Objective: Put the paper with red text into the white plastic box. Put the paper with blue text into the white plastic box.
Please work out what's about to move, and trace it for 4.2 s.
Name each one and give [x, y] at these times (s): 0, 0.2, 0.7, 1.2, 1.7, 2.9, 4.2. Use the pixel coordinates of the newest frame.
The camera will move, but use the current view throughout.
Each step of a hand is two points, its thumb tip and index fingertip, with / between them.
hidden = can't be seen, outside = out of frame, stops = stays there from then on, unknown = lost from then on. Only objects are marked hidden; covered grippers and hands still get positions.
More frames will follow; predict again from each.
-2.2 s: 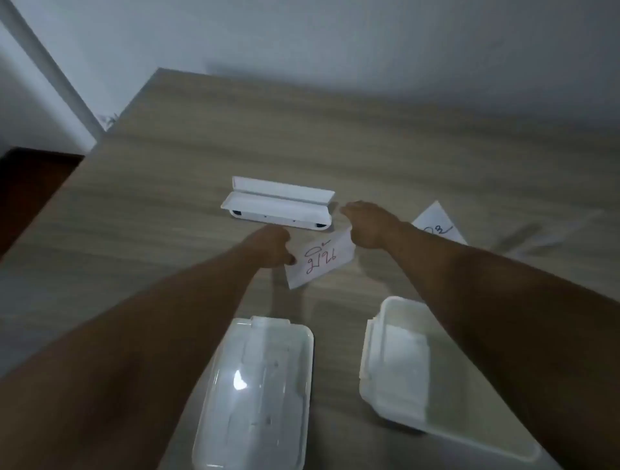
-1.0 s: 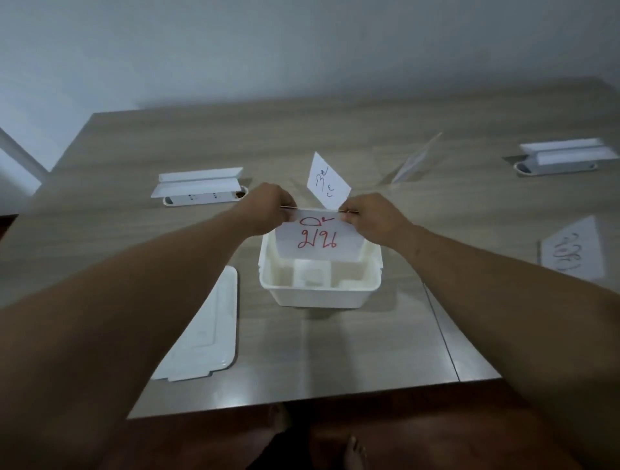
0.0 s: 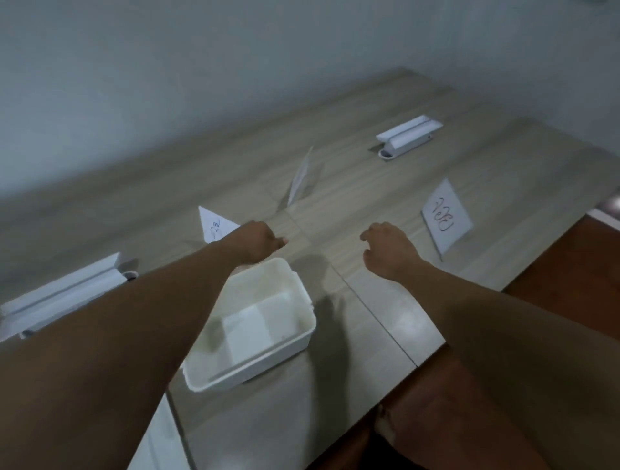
paper card with red text: [447, 216] [447, 216] [449, 211] [411, 182] [297, 217] [263, 353] [263, 353]
paper card with blue text: [216, 228] [216, 228] [216, 228] [216, 228] [216, 228] [216, 228] [211, 212]
left hand: [286, 238]/[262, 259] [334, 216]/[313, 231] [430, 196]/[432, 187] [403, 162]/[398, 158] [280, 202]/[272, 196] [214, 290]/[213, 299] [190, 207]/[181, 205]
right hand: [367, 250]/[363, 239] [428, 236]/[427, 225] [464, 222]/[468, 226] [441, 176]/[441, 181] [332, 192]/[326, 185] [271, 270]/[277, 279] [229, 188]/[228, 184]

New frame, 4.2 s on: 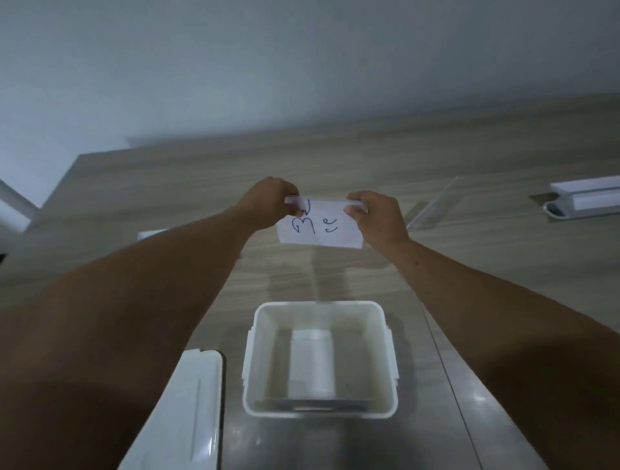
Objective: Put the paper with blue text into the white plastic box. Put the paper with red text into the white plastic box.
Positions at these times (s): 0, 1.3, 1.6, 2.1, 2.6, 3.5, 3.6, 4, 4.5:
paper card with blue text: [320, 223] [316, 395] stops
paper card with red text: [432, 204] [432, 204] [432, 204] [432, 204] [433, 204] [449, 196] [458, 201] [414, 218] [324, 324]
left hand: [302, 214]/[294, 208] [272, 398]/[274, 397] [305, 326]/[301, 332] [399, 230]/[385, 244] [433, 210]/[415, 202] [425, 191]/[415, 173] [436, 173]/[421, 151] [406, 186]/[400, 188] [299, 302]/[294, 290]
right hand: [349, 208]/[349, 201] [354, 400]/[349, 400] [423, 352]/[418, 335] [524, 235]/[516, 224] [471, 179]/[468, 191] [497, 176]/[483, 180] [503, 171]/[490, 174] [459, 213]/[450, 217] [364, 315]/[362, 312]

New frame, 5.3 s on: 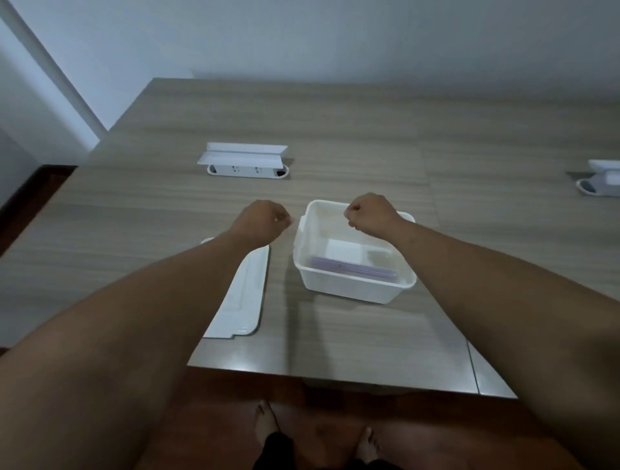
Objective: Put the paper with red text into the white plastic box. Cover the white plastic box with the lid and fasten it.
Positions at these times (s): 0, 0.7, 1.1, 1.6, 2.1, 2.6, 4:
white plastic box lid: [240, 293] [215, 283] [206, 233] [303, 133] [388, 129] [358, 233] [356, 238]
left hand: [294, 218]/[288, 224] [188, 282]/[183, 286] [174, 225]/[180, 232] [258, 164]/[271, 152] [326, 135]/[323, 129] [302, 226]/[294, 232] [320, 233]/[303, 229]
right hand: [349, 214]/[352, 227] [255, 273]/[263, 274] [255, 231]/[250, 228] [354, 138]/[356, 132] [450, 142]/[446, 154] [402, 232]/[409, 254] [391, 247]/[396, 241]

